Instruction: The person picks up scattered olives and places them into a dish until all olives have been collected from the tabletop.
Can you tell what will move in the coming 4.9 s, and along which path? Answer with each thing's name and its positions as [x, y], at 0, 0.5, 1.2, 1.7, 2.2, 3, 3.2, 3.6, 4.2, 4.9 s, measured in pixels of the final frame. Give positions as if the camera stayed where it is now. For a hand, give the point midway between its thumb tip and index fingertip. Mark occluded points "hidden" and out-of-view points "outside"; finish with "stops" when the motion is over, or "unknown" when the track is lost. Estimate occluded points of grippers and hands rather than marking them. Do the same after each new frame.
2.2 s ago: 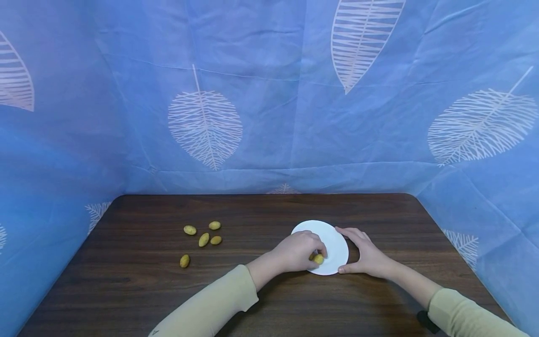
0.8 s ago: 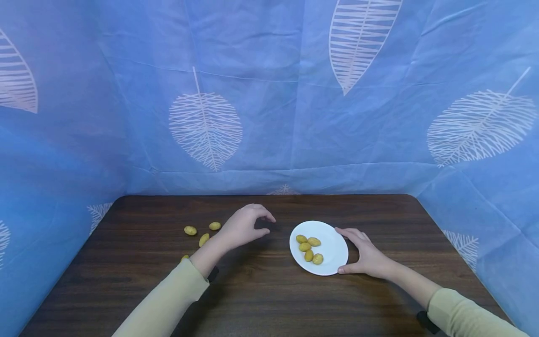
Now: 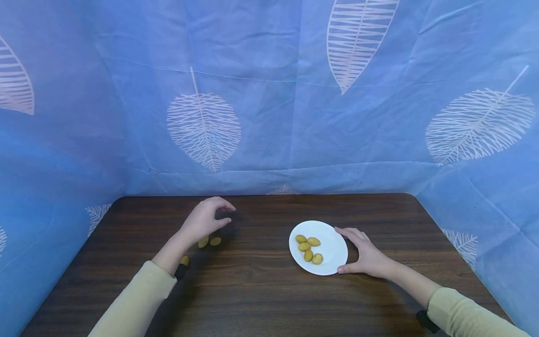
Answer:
yellow-green olive: [214, 226] [214, 226] [214, 226] [214, 226] [220, 221] [246, 221] [256, 222] [276, 225] [295, 231] [311, 239]
left hand: [239, 216] [227, 219] [223, 225] [222, 228] [229, 222] [256, 222] [266, 222] [285, 226] [305, 233] [322, 242]

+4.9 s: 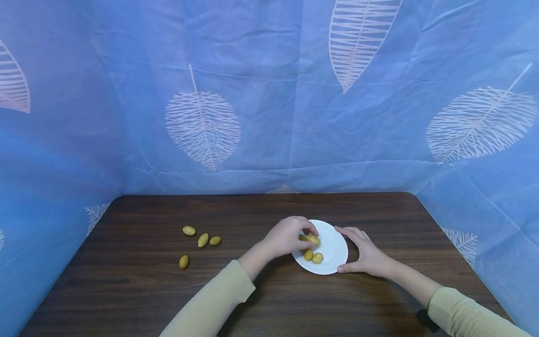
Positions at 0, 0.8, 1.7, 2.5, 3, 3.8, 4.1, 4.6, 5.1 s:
yellow-green olive: [312, 239] [314, 245] stops
left hand: [322, 242] [324, 248] [324, 246] [290, 227] [257, 221] [227, 228] [225, 231] [224, 238] [224, 241]

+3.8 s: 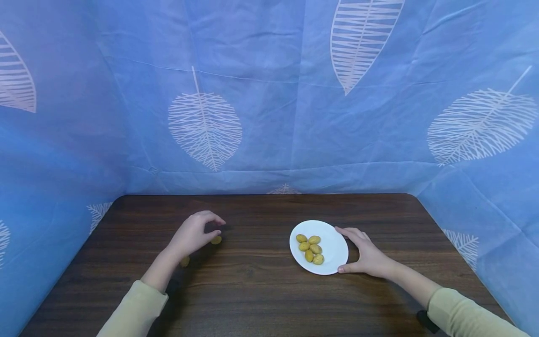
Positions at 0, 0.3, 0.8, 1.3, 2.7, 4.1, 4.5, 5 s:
brownish-yellow olive: [216, 240] [216, 240] [217, 239] [216, 239] [254, 229] [301, 228] [309, 232] [309, 233]
left hand: [228, 228] [226, 231] [225, 238] [225, 241] [264, 230] [311, 231] [318, 233] [318, 235]

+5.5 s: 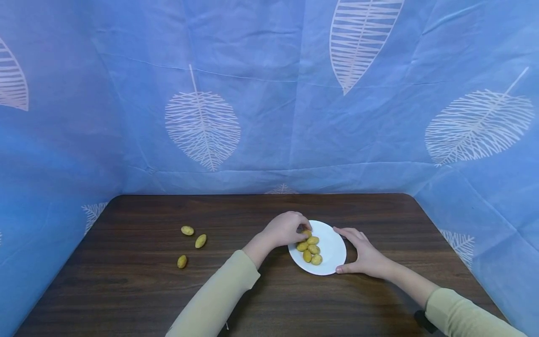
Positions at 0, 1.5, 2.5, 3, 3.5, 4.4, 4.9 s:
dark yellow olive: [182, 261] [182, 261] [182, 261] [182, 261] [183, 260] [183, 259] [195, 253]
left hand: [316, 235] [249, 221] [205, 234] [195, 251] [194, 262] [192, 263] [203, 254]

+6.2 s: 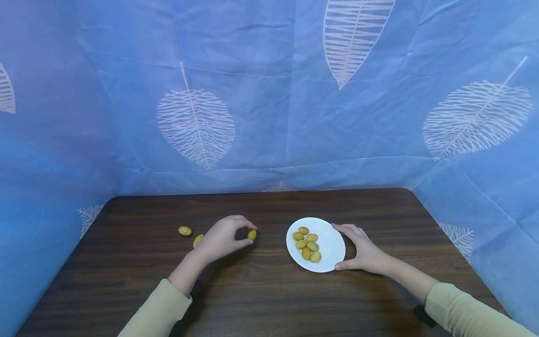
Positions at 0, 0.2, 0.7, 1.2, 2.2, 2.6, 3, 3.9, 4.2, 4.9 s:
dark yellow olive: [252, 235] [260, 232] [279, 226] [295, 224] [312, 227] stops
left hand: [261, 236] [268, 234] [289, 228] [305, 225] [321, 228] [321, 229] [321, 231] [299, 217] [286, 216] [246, 219]

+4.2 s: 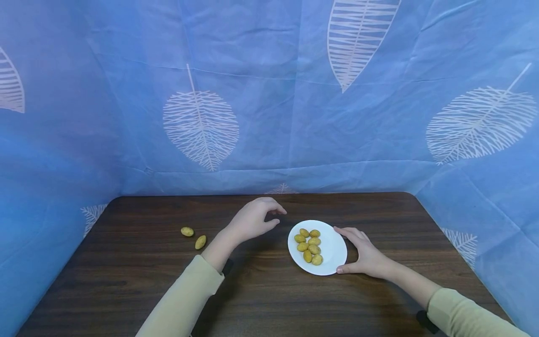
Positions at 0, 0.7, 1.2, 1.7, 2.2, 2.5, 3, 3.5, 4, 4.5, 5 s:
yellow-green olive: [200, 242] [200, 242] [200, 242] [200, 242] [201, 242] [201, 242] [201, 242] [212, 240] [227, 239] [244, 238] [263, 235]
left hand: [288, 217] [248, 220] [220, 224] [207, 233] [209, 242] [210, 243] [211, 244] [221, 241] [237, 240] [254, 239] [274, 236]

